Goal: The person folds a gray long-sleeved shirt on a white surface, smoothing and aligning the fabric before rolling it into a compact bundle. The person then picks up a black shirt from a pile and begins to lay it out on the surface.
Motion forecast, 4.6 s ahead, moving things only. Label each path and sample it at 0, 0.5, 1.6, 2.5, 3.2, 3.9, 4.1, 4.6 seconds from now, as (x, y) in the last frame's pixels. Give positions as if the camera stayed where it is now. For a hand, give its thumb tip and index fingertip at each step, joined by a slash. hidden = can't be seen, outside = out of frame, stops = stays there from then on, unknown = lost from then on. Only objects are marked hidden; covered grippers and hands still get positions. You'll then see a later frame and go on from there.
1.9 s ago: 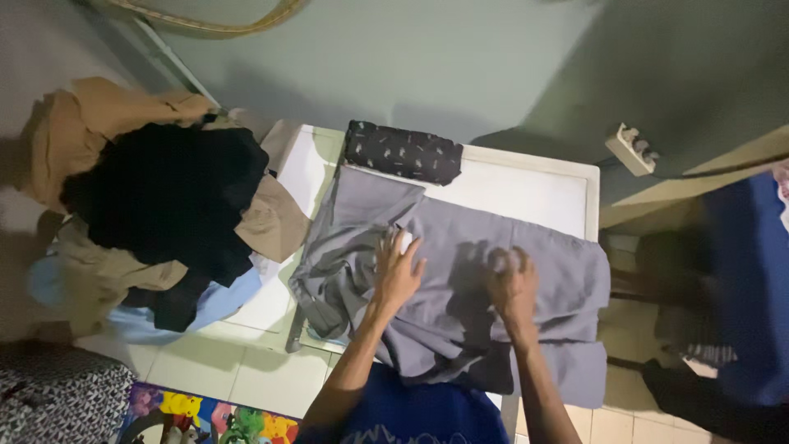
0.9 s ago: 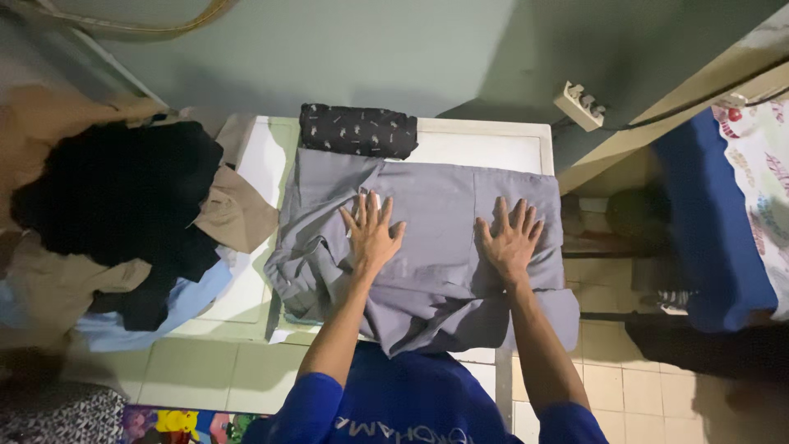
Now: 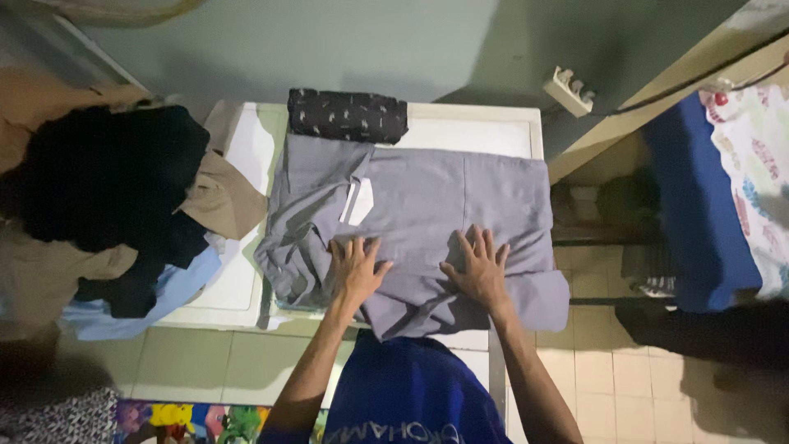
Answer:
gray shirt: (415, 237) (413, 234) (414, 232) (412, 231) (411, 231) (405, 238) (405, 238) (399, 228)
left hand: (392, 266)/(377, 237) (398, 287)/(385, 231) (401, 254)/(398, 239) (402, 241)/(399, 226) (395, 269)/(385, 252) (352, 273)/(346, 266) (367, 276)/(365, 270) (374, 284)/(364, 286)
right hand: (441, 268)/(459, 231) (441, 270)/(463, 226) (452, 242)/(466, 218) (396, 312)/(393, 289) (407, 244)/(404, 249) (390, 270)/(392, 253) (391, 279)/(394, 244) (384, 295)/(388, 244)

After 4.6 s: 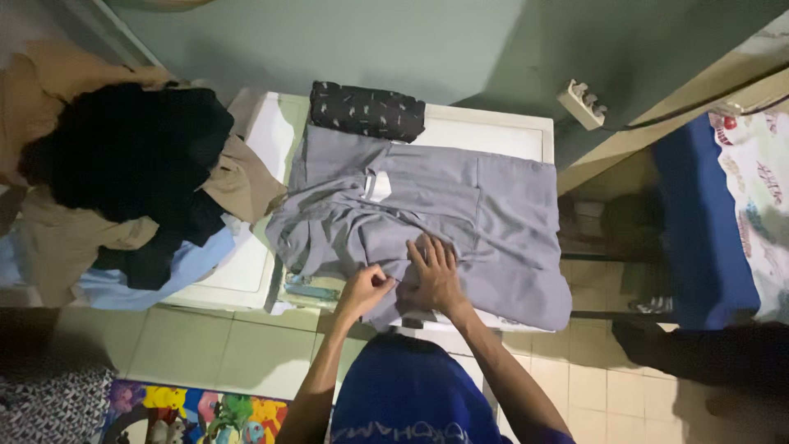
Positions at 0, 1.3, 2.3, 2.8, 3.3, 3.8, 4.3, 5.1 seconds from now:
gray shirt: (423, 231) (421, 238) (426, 237) (429, 233) (425, 235) (423, 233) (424, 245) (431, 245)
left hand: (394, 284)/(383, 286) (361, 252)/(340, 226) (383, 252)/(368, 222) (386, 260)/(371, 224) (380, 264)/(368, 231) (348, 191)/(345, 168) (376, 196)/(375, 161) (380, 198)/(382, 169)
right hand: (403, 295)/(411, 244) (391, 295)/(408, 257) (428, 252)/(443, 226) (428, 248)/(444, 221) (438, 242)/(447, 233) (382, 184)/(383, 161) (373, 180)/(377, 172) (405, 213)/(428, 190)

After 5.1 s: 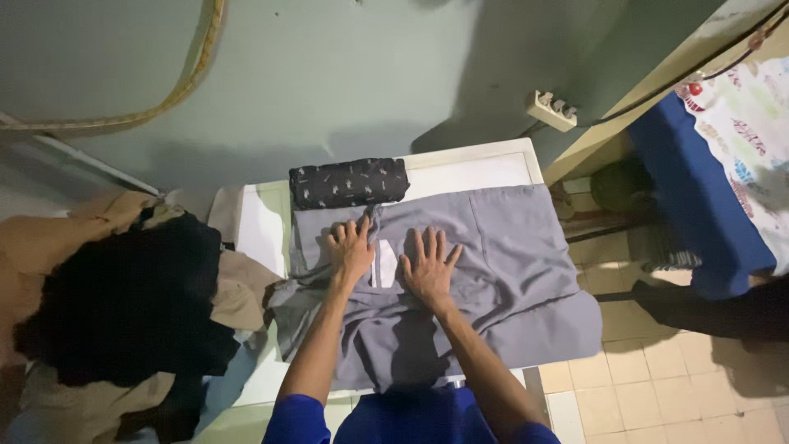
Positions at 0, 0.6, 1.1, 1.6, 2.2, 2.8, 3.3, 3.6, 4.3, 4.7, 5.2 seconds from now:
left hand: (371, 247)/(365, 219) (378, 243)/(386, 220) (381, 226)/(386, 210) (352, 224)/(353, 216) (341, 244)/(347, 234) (373, 300)/(356, 272) (389, 248)/(384, 237) (384, 229)/(378, 215) (401, 239)/(387, 213) (401, 246)/(391, 218) (346, 274)/(337, 251)
right hand: (401, 260)/(417, 231) (446, 245)/(442, 230) (511, 202)/(506, 189) (528, 195)/(525, 188) (557, 215)/(551, 209) (549, 272)/(555, 254) (520, 231)/(518, 225) (516, 212)/(516, 208) (509, 218)/(522, 195) (528, 225)/(546, 203) (411, 261)/(401, 247)

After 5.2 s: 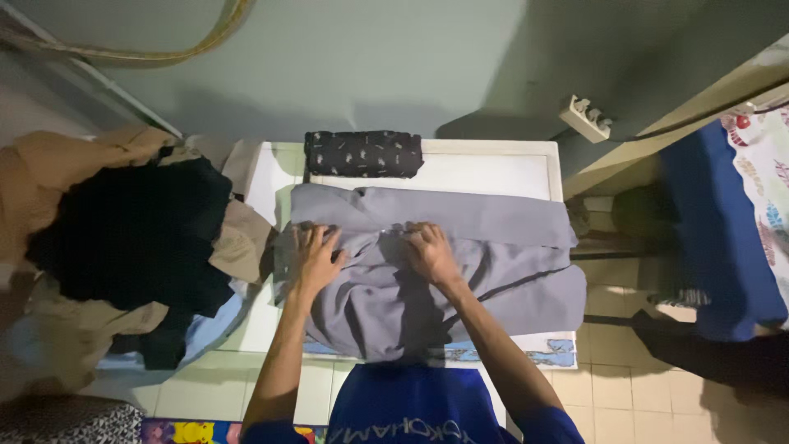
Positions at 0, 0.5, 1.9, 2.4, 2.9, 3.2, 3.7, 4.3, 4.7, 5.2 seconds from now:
gray shirt: (432, 266) (422, 264) (411, 276) (414, 269) (415, 264) (415, 262) (416, 272) (423, 271) stops
left hand: (346, 251)/(341, 227) (330, 227)/(329, 225) (315, 232)/(315, 223) (297, 226)/(294, 221) (293, 232)/(291, 227) (305, 246)/(301, 242) (336, 202)/(338, 191) (340, 203)/(339, 190) (376, 231)/(378, 217) (408, 233)/(414, 224)
right hand: (412, 249)/(404, 234) (331, 257)/(331, 217) (356, 229)/(362, 229) (348, 250)/(352, 233) (343, 253)/(350, 245) (339, 271)/(345, 252) (396, 216)/(392, 205) (423, 200)/(421, 192) (411, 229)/(416, 213) (450, 240)/(446, 225)

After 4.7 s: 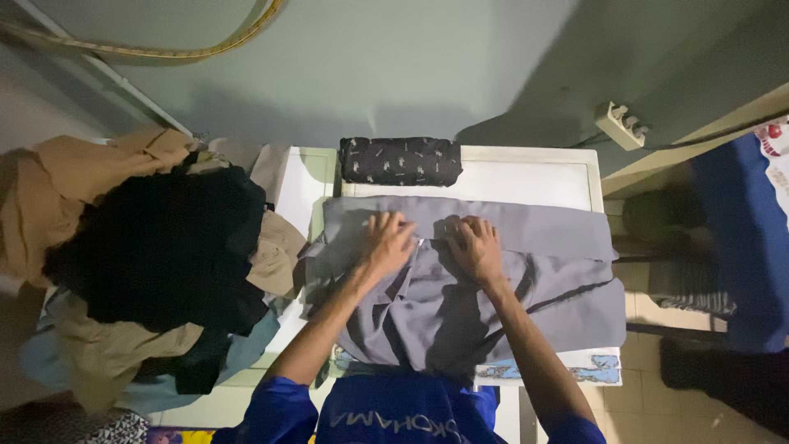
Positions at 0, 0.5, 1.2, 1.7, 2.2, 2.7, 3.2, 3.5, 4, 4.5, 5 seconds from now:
left hand: (412, 239)/(413, 225) (444, 241)/(449, 231) (447, 237)/(457, 229) (420, 237)/(430, 222) (415, 255)/(432, 241) (416, 279)/(428, 263) (454, 234)/(457, 214) (454, 229)/(449, 217) (445, 228)/(440, 214) (486, 253)/(484, 223) (476, 254)/(480, 234)
right hand: (451, 239)/(456, 222) (491, 250)/(487, 234) (536, 243)/(528, 229) (584, 253)/(576, 232) (619, 265)/(620, 248) (628, 287)/(623, 274) (591, 237)/(589, 215) (570, 242)/(567, 227) (616, 237)/(625, 228) (542, 250)/(562, 224) (542, 247)/(563, 221)

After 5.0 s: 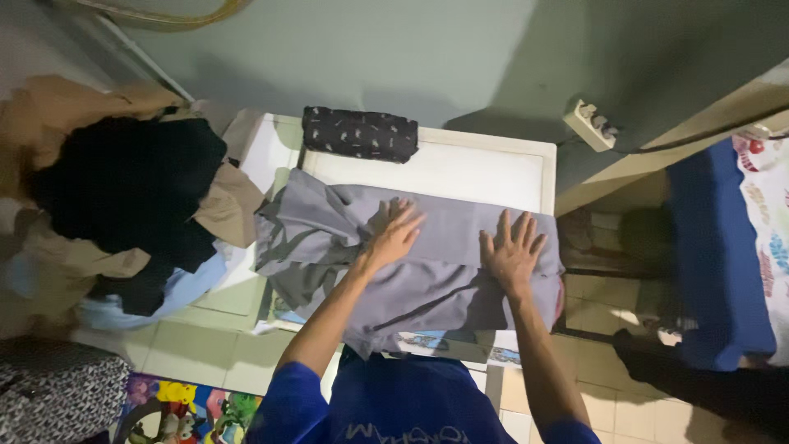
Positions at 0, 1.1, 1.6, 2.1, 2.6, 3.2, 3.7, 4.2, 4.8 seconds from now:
gray shirt: (409, 261) (386, 257) (392, 256) (398, 258) (404, 260) stops
left hand: (418, 232)/(424, 213) (283, 252)/(284, 245) (286, 244)/(284, 237) (295, 252)/(295, 244) (297, 210)/(292, 216) (301, 196)/(286, 174) (302, 192)/(286, 167) (347, 221)/(345, 196) (357, 221)/(356, 194)
right hand: (484, 233)/(508, 209) (331, 260)/(327, 247) (340, 260)/(346, 260) (335, 274)/(342, 241) (360, 223)/(364, 217) (361, 211)/(368, 202) (364, 206)/(373, 200) (372, 225)/(389, 197) (475, 239)/(502, 222)

